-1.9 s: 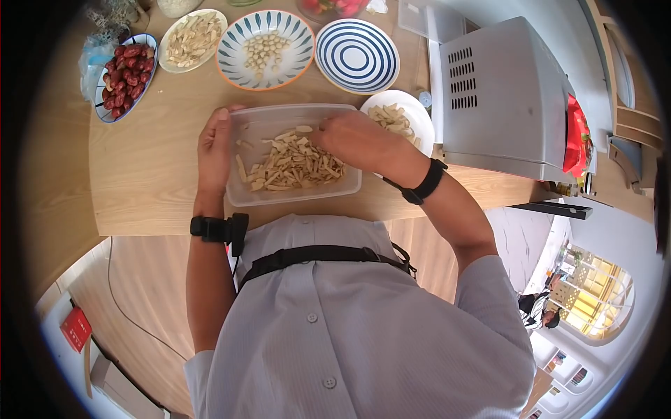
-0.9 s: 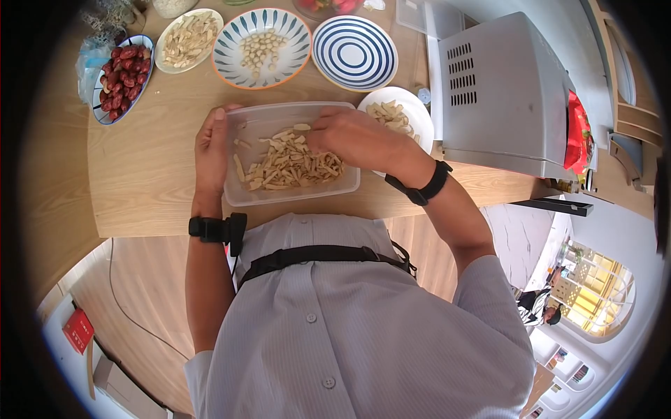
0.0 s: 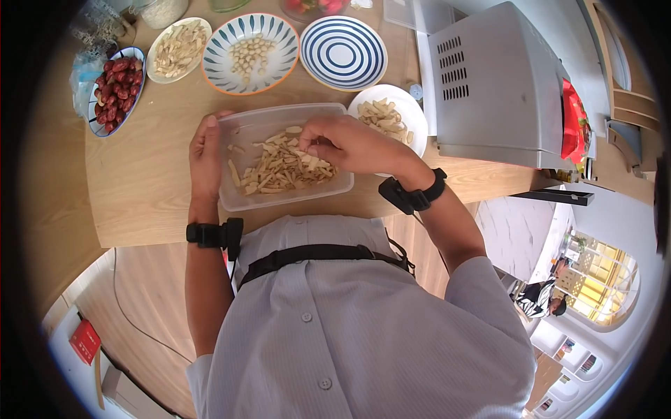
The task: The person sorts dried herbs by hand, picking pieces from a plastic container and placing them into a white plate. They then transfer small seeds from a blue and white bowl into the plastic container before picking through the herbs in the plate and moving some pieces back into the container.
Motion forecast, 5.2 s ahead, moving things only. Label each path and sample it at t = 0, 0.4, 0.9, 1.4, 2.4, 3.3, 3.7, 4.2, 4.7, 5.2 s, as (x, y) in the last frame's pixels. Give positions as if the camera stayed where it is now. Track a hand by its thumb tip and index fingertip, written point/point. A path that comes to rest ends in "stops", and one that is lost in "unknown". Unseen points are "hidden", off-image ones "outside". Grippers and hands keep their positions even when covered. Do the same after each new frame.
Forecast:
small bunch of dried herb slices: (311, 155) (309, 157) (305, 161) hidden hidden hidden hidden (366, 123) hidden hidden
right hand: (310, 152)/(305, 147) (311, 151)/(304, 143) (308, 150)/(290, 143) (324, 148)/(309, 141) (321, 161)/(313, 157) (308, 138)/(298, 133) (308, 137)/(303, 128) (365, 130)/(367, 121) (363, 130)/(356, 117) (310, 142)/(304, 137)

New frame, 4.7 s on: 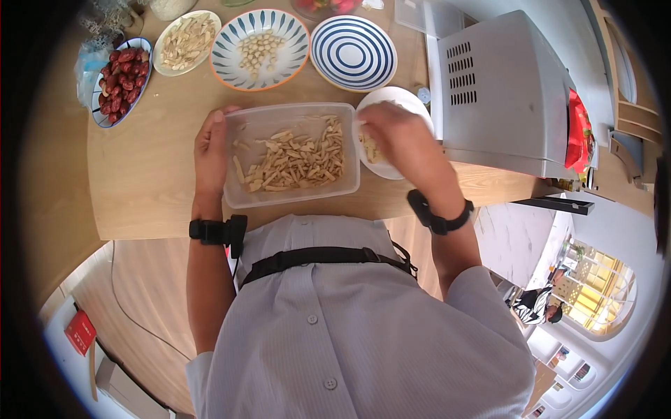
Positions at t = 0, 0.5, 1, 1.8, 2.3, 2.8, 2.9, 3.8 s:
right hand: (372, 132)/(366, 119) (318, 142)/(311, 136) (323, 135)/(317, 130) (307, 85)/(302, 82) (284, 148)/(264, 136) (268, 183)/(243, 177) (265, 184)/(249, 182) (268, 183)/(254, 183)

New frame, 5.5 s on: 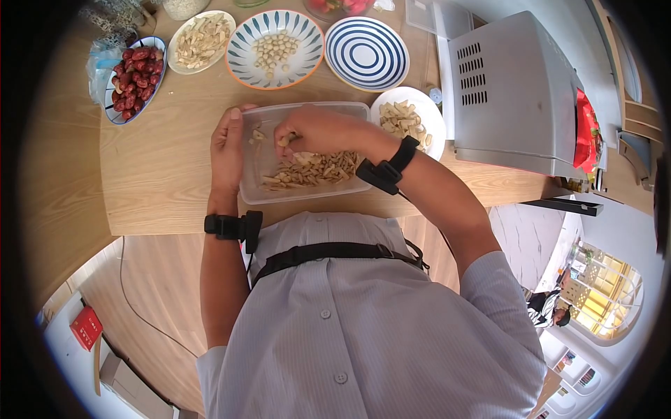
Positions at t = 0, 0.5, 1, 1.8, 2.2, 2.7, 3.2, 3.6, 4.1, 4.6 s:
handful of dried herb slices: (301, 155) (304, 156) (308, 157) (310, 158) (311, 158) (310, 155) (322, 151) (325, 149) (324, 149) (381, 129)
right hand: (290, 149)/(284, 151) (292, 150)/(286, 151) (297, 150)/(290, 152) (300, 154)/(292, 155) (295, 153)/(287, 152) (289, 139)/(292, 148) (304, 129)/(302, 142) (311, 125)/(304, 134) (319, 124)/(304, 134) (389, 103)/(368, 108)

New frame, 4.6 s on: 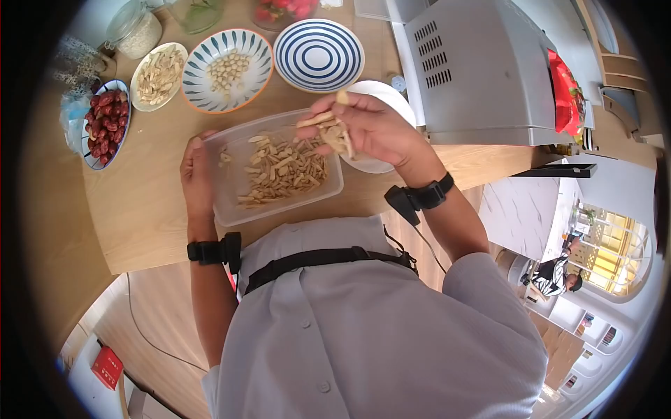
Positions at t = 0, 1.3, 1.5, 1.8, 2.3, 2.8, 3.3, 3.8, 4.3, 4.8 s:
right hand: (337, 104)/(316, 113) (387, 95)/(377, 83) (304, 151)/(278, 139) (287, 164)/(255, 159) (288, 157)/(280, 156) (300, 156)/(281, 155) (302, 154)/(293, 153) (293, 157)/(290, 155) (286, 150)/(277, 150) (294, 153)/(277, 156)

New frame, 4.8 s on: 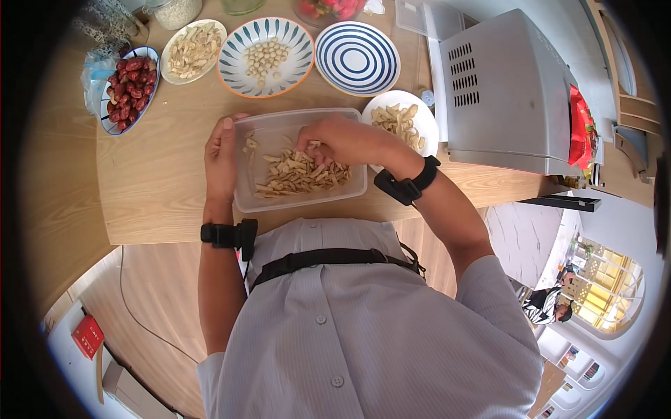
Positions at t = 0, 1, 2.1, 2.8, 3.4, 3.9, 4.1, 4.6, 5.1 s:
long dried herb slice: hidden hidden hidden hidden hidden (303, 145) (301, 144) (371, 121) hidden
right hand: (323, 149)/(306, 150) (322, 158)/(316, 153) (321, 159)/(310, 154) (390, 133)/(386, 118) (293, 160)/(287, 157) (311, 149)/(297, 146) (306, 154)/(296, 147) (369, 128)/(361, 123) (365, 136)/(357, 127)

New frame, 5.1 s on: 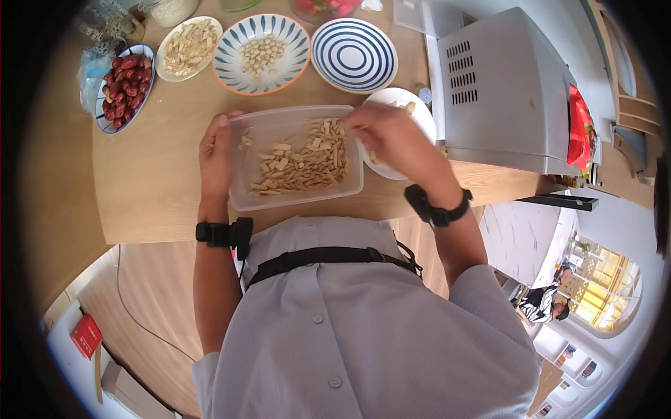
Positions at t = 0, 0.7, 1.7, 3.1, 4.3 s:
right hand: (361, 134)/(353, 125) (318, 143)/(313, 142) (327, 145)/(321, 140) (342, 162)/(332, 156) (385, 136)/(382, 130)

